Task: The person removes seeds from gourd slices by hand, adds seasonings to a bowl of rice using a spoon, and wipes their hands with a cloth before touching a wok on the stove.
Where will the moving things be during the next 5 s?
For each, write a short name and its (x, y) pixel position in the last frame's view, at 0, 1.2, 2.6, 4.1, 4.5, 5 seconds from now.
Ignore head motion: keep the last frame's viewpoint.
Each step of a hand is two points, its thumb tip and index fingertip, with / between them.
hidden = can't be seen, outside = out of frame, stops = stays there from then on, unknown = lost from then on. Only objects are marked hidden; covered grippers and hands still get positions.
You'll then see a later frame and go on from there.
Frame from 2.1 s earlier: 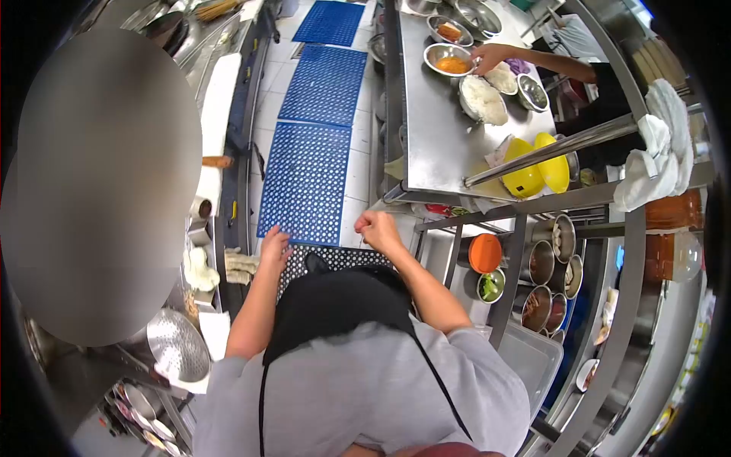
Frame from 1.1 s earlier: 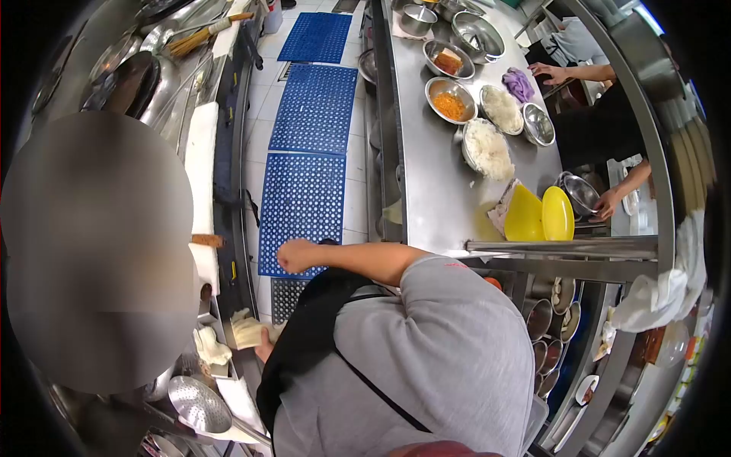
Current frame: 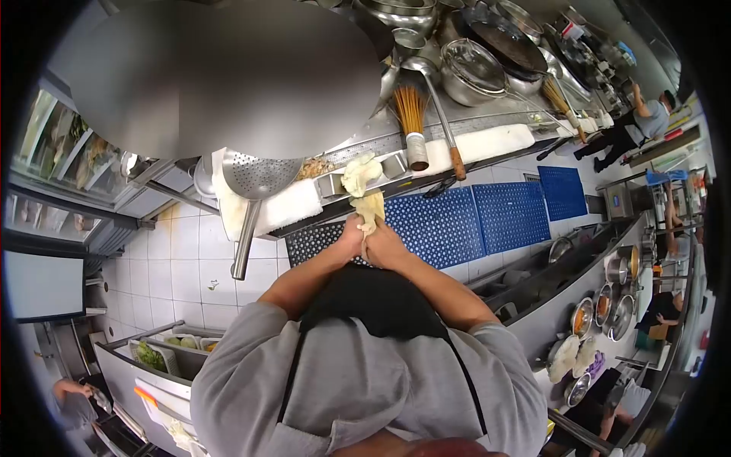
pale yellow wiping cloth: (369, 213) (363, 215) (338, 238) (342, 216) stops
steel cart of seasoning pots: (167, 119) (167, 119) (167, 119) (195, 121) (198, 129) (191, 147)
left hand: (369, 211)/(377, 212) (396, 251)/(400, 246) (326, 265)/(319, 272) (180, 147)/(168, 169) (178, 153)/(166, 175) (172, 173)/(163, 190)
right hand: (365, 249)/(367, 240) (356, 231)/(360, 237) (384, 239)/(382, 243) (380, 244)/(384, 254) (380, 247)/(384, 257) (356, 245)/(361, 254)

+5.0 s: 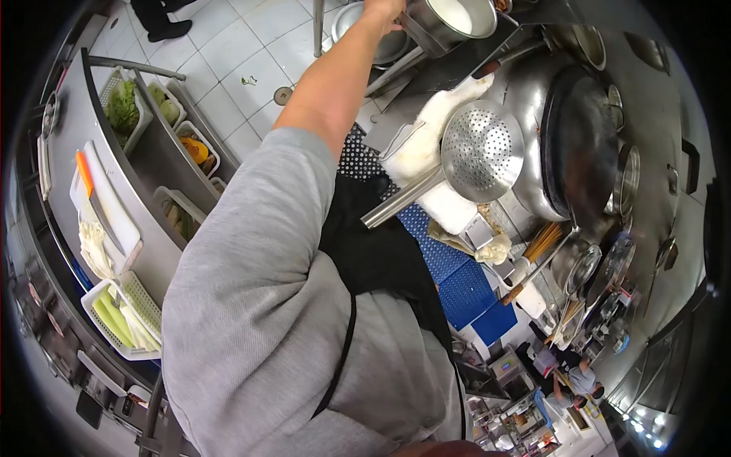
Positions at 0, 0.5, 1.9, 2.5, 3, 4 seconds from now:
steel cart of seasoning pots: (451, 23) outside outside (332, 23) (335, 43) (327, 69)
left hand: (405, 6)/outside (365, 23)/(316, 12) (295, 79)/(255, 62) (263, 114)/(231, 88) (259, 135)/(230, 115) (265, 147)/(232, 127)
right hand: (422, 253)/(416, 260) (419, 229)/(416, 237) (420, 230)/(418, 235) (421, 245)/(420, 245) (422, 249)/(419, 249) (418, 257)/(417, 258)

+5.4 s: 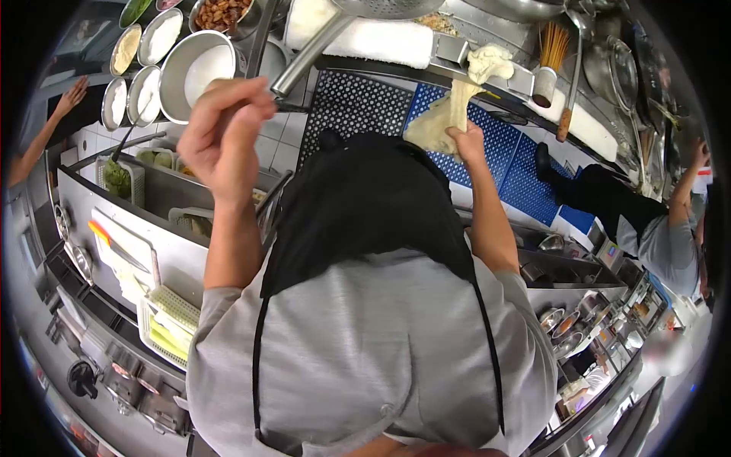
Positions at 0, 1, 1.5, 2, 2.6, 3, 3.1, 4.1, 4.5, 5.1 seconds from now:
pale yellow wiping cloth: (440, 123) (489, 111) (464, 102) (467, 91) (430, 132) stops
steel bowl of white rice: hidden hidden (550, 356) (550, 356) (550, 356) (550, 356) (550, 356) (518, 321) (359, 154) (119, 439)
left hand: (253, 106)/(258, 81) (484, 102)/(489, 110) (460, 98)/(463, 99) (449, 84)/(455, 95) (473, 449)/(497, 452) (439, 381)/(453, 404) (454, 335)/(470, 354) (501, 210)/(498, 209) (349, 117)/(341, 117) (199, 194)/(203, 190)
right hand: (447, 129)/(445, 120) (469, 95)/(463, 89) (444, 120)/(453, 133) (456, 101)/(438, 97) (479, 216)/(472, 209) (476, 324)/(476, 317) (476, 333)/(475, 325) (467, 293)/(473, 286) (420, 187)/(428, 164) (400, 56)/(399, 67)

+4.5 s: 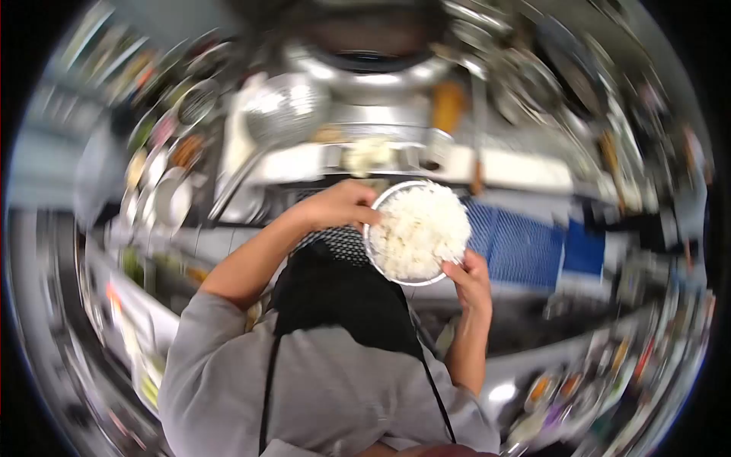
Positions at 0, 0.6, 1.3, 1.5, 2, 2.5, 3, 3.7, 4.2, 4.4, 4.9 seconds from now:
steel bowl of white rice: (417, 232) (331, 423) (342, 380) (333, 344) (208, 325) (139, 341) (131, 328) (139, 357) (138, 347) (138, 351) (130, 352)
long metal seasoning spoon: (164, 230) (164, 230) (184, 212) hidden hidden hidden hidden (195, 111) (214, 170) (211, 168) (197, 187)
left hand: (381, 219)/(373, 221) (285, 278)/(286, 275) (314, 342)/(323, 355) (326, 342)/(335, 353) (266, 327)/(269, 334) (237, 331)/(242, 344) (235, 332)/(240, 342) (218, 311)/(224, 325) (213, 301)/(219, 317) stops
right hand: (442, 265)/(443, 247) (414, 164)/(411, 173) (186, 220)/(182, 210) (207, 205)/(203, 200) (250, 127)/(237, 125) (171, 134)/(167, 133) (169, 132)/(167, 130) (192, 85)/(191, 90) (204, 136)/(202, 144) (202, 134)/(201, 142) (200, 185)/(187, 186)

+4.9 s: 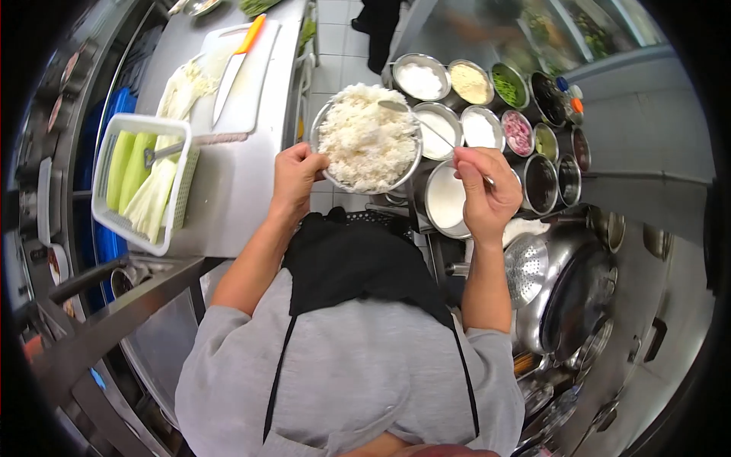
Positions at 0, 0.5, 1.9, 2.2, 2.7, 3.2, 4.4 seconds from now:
steel bowl of white rice: (367, 139) (372, 137) (378, 133) (385, 114) (382, 111) (378, 118) (380, 108)
long metal seasoning spoon: (434, 130) (505, 96) (500, 113) (510, 119) (492, 131) hidden (485, 118)
left hand: (326, 159)/(311, 168) (328, 152)/(318, 159) (335, 148)/(330, 152) (343, 130)/(333, 138) (340, 129)/(329, 136) (334, 133)/(320, 140) (338, 125)/(327, 131)
right hand: (462, 160)/(461, 150) (515, 109)/(515, 104) (524, 128)/(521, 125) (537, 133)/(530, 130) (492, 142)/(496, 132) (508, 106)/(504, 107) (501, 144)/(503, 134)

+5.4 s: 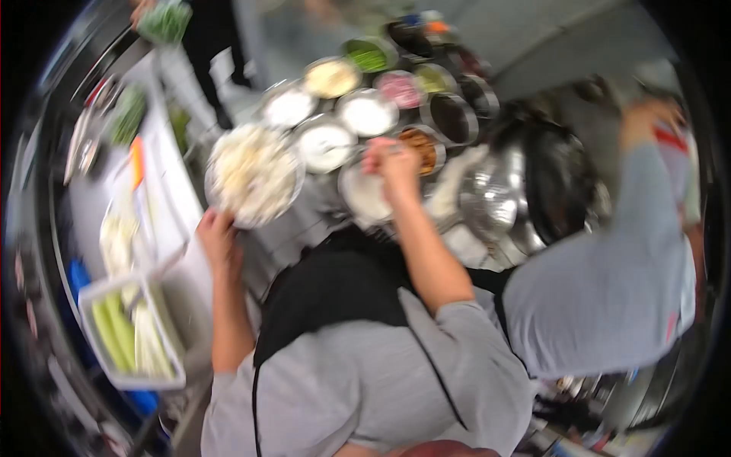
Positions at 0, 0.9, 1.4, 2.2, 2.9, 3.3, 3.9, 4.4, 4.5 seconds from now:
steel bowl of white rice: (254, 175) (259, 178) (252, 180) (274, 175) (392, 198) (495, 303) (472, 432) outside outside
long metal seasoning spoon: (360, 147) (309, 132) (345, 147) (346, 134) hidden hidden hidden hidden hidden
left hand: (230, 209)/(225, 217) (234, 211)/(227, 223) (230, 214)/(225, 225) (244, 206)/(235, 217) (322, 202)/(329, 191) (468, 285)/(468, 283) (476, 324)/(487, 317) (464, 310)/(472, 299) (463, 304)/(470, 293)
right hand: (376, 143)/(373, 143) (338, 142)/(334, 134) (358, 144)/(355, 144) (365, 137)/(362, 131) (443, 238)/(435, 236) (497, 334)/(497, 340) (453, 445)/(451, 447) outside outside

